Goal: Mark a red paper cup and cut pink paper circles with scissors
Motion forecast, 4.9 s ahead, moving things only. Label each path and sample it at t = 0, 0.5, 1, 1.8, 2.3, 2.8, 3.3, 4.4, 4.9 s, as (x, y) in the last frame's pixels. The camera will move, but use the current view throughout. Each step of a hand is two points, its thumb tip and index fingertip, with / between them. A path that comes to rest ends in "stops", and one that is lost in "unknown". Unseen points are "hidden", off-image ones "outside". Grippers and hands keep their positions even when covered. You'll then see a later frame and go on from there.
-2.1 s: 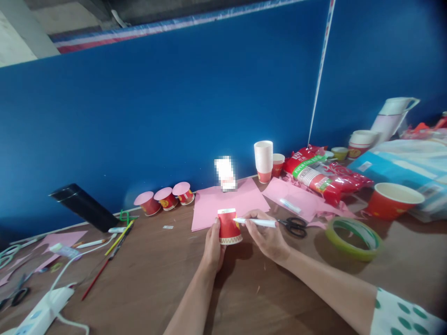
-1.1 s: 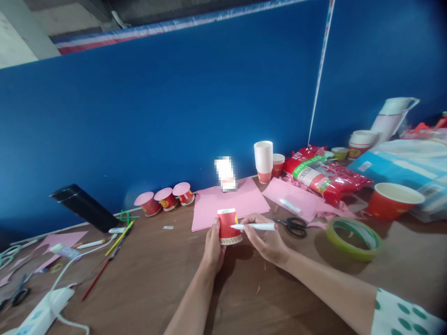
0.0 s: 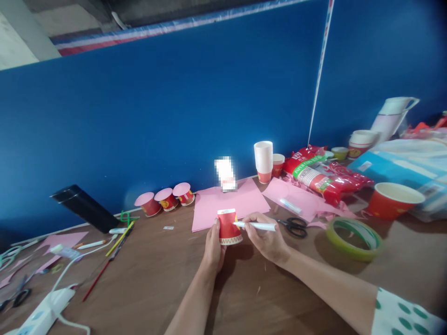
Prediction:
right hand: (248, 224)/(245, 225) (247, 224)/(245, 226) (248, 224)/(246, 226) (248, 223)/(245, 225) (248, 224)/(245, 226) (250, 224)/(247, 227) (249, 223)/(247, 226) (254, 216)/(250, 218) (243, 229)/(237, 218)

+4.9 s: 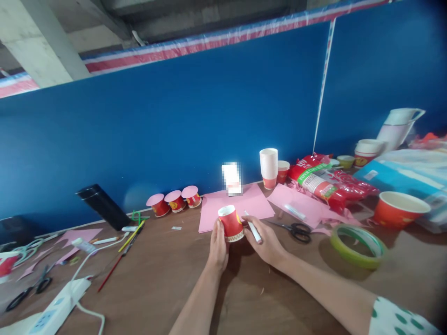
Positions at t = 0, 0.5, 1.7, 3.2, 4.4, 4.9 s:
red paper cup with patterned rim: (230, 224) (228, 225) (235, 221) (229, 223) (232, 250) (233, 252)
white marker pen: (254, 231) (251, 234) (256, 227) (255, 226) (260, 207) (273, 197)
left hand: (221, 222)/(229, 215) (218, 224)/(227, 217) (229, 225)/(228, 220) (236, 228)/(227, 218) (237, 258)/(218, 230) (237, 257)/(220, 231)
right hand: (248, 231)/(243, 220) (246, 236)/(239, 223) (251, 227)/(247, 216) (248, 232)/(249, 211) (262, 216)/(256, 213) (273, 203)/(275, 197)

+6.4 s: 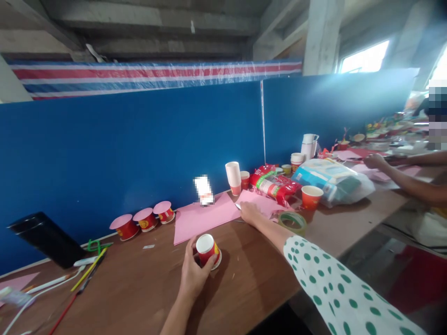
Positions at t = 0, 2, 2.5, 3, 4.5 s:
red paper cup with patterned rim: (208, 251) (209, 252) (209, 252) (209, 251) (152, 256)
white marker pen: hidden hidden (240, 211) (239, 210) (221, 231)
left hand: (213, 254)/(197, 236) (196, 250)/(193, 235) (190, 250)/(191, 237) (215, 256)/(200, 235) (163, 253)/(145, 251)

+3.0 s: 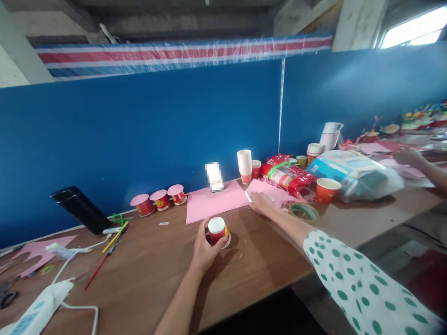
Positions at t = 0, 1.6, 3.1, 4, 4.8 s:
red paper cup with patterned rim: (219, 232) (168, 231) stops
white marker pen: (249, 197) (230, 214) (242, 212) (243, 211) (245, 210)
left hand: (224, 237)/(211, 217) (176, 229)/(161, 226) (241, 217)/(243, 217) (242, 217)/(245, 212) (242, 217)/(246, 211)
right hand: (251, 201)/(251, 198) (243, 219)/(237, 216) (260, 201)/(258, 201) (257, 192)/(252, 194) (253, 196)/(248, 196)

